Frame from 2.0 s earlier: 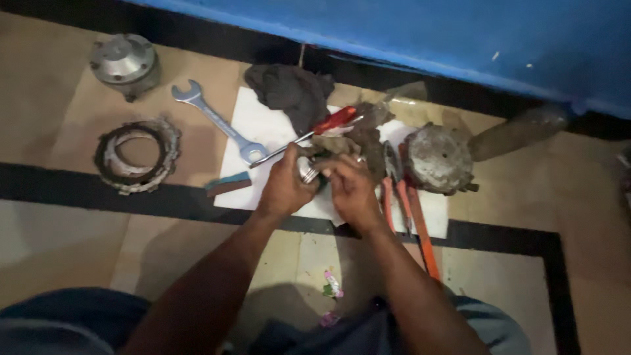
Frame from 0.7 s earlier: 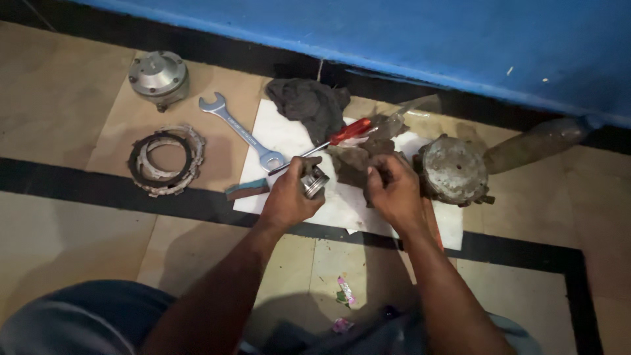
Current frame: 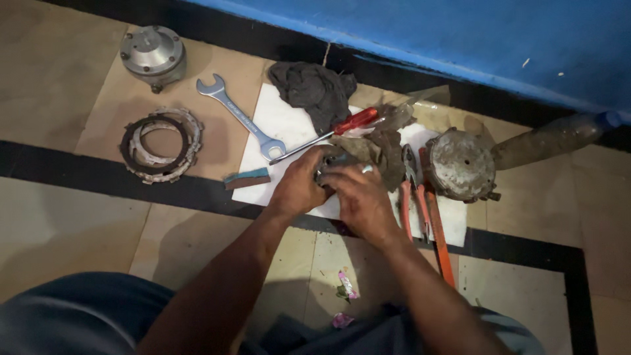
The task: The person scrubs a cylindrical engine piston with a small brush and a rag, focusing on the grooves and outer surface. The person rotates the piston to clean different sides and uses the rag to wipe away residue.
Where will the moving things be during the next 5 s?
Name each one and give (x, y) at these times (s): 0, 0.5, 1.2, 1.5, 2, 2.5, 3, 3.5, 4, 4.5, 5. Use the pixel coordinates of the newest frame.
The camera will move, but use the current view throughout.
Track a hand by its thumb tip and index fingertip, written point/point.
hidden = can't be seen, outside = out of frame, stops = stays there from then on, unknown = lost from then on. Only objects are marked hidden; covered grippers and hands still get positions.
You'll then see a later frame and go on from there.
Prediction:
right hand: (342, 185)/(329, 176) (346, 175)/(337, 166) (352, 175)/(345, 165) (353, 174)/(343, 165) (350, 173)/(341, 163) (348, 175)/(337, 165) (354, 177)/(343, 164) stops

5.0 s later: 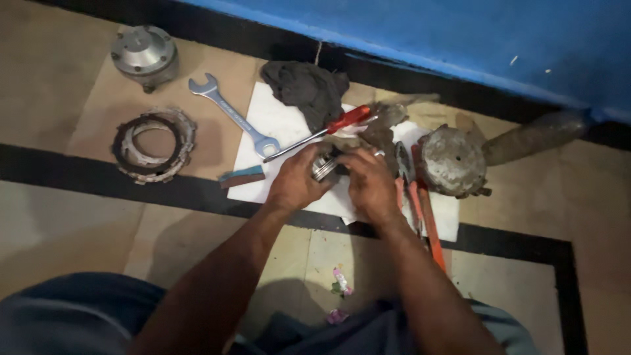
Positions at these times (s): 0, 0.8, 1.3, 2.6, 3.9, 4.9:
silver grooved engine piston: (324, 165) (324, 165) (324, 176) (335, 150) (356, 155) (365, 161)
small dark scrubbing piece: (341, 168) (343, 167) hidden (365, 183) (376, 186) (388, 181)
left hand: (334, 179)/(324, 148) (331, 180)/(319, 144) (323, 204)/(327, 156) (334, 133)/(329, 127) (362, 144)/(360, 136) (372, 164)/(372, 153)
right hand: (349, 175)/(333, 163) (352, 174)/(338, 160) (380, 185)/(382, 193) (368, 165)/(362, 162) (386, 158)/(381, 163) (393, 152)/(388, 161)

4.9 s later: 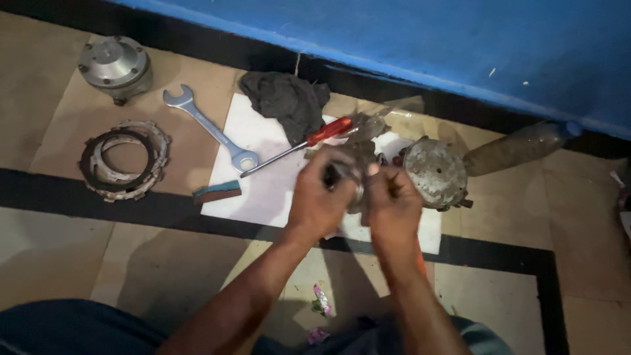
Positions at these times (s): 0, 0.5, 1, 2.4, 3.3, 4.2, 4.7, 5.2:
silver grooved engine piston: (342, 177) (347, 180) (331, 172) (329, 168) (349, 185) (333, 171) stops
small dark scrubbing piece: (366, 197) (368, 193) (348, 204) (343, 208) (372, 194) (346, 206) (337, 208) (339, 205)
left hand: (349, 180)/(349, 169) (358, 182)/(353, 170) (334, 161)/(335, 155) (326, 152)/(328, 147) (357, 190)/(353, 174) (331, 158)/(331, 152) (318, 153)/(323, 151) (321, 154)/(326, 149)
right hand: (370, 168)/(365, 177) (377, 166)/(375, 177) (357, 177)/(359, 187) (352, 183)/(356, 187) (374, 165)/(370, 176) (353, 179)/(356, 188) (343, 188)/(349, 194) (349, 181)/(351, 192)

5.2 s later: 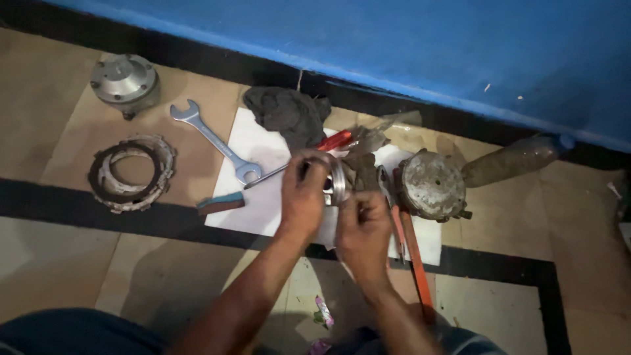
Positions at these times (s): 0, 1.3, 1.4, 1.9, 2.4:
left hand: (322, 165)/(327, 160) (314, 164)/(318, 161) (308, 161)/(315, 161) (315, 161)/(321, 161) (325, 166)/(328, 163)
right hand: (350, 191)/(352, 203) (338, 192)/(342, 201) (332, 197)/(338, 205) (340, 192)/(343, 199) (349, 189)/(352, 197)

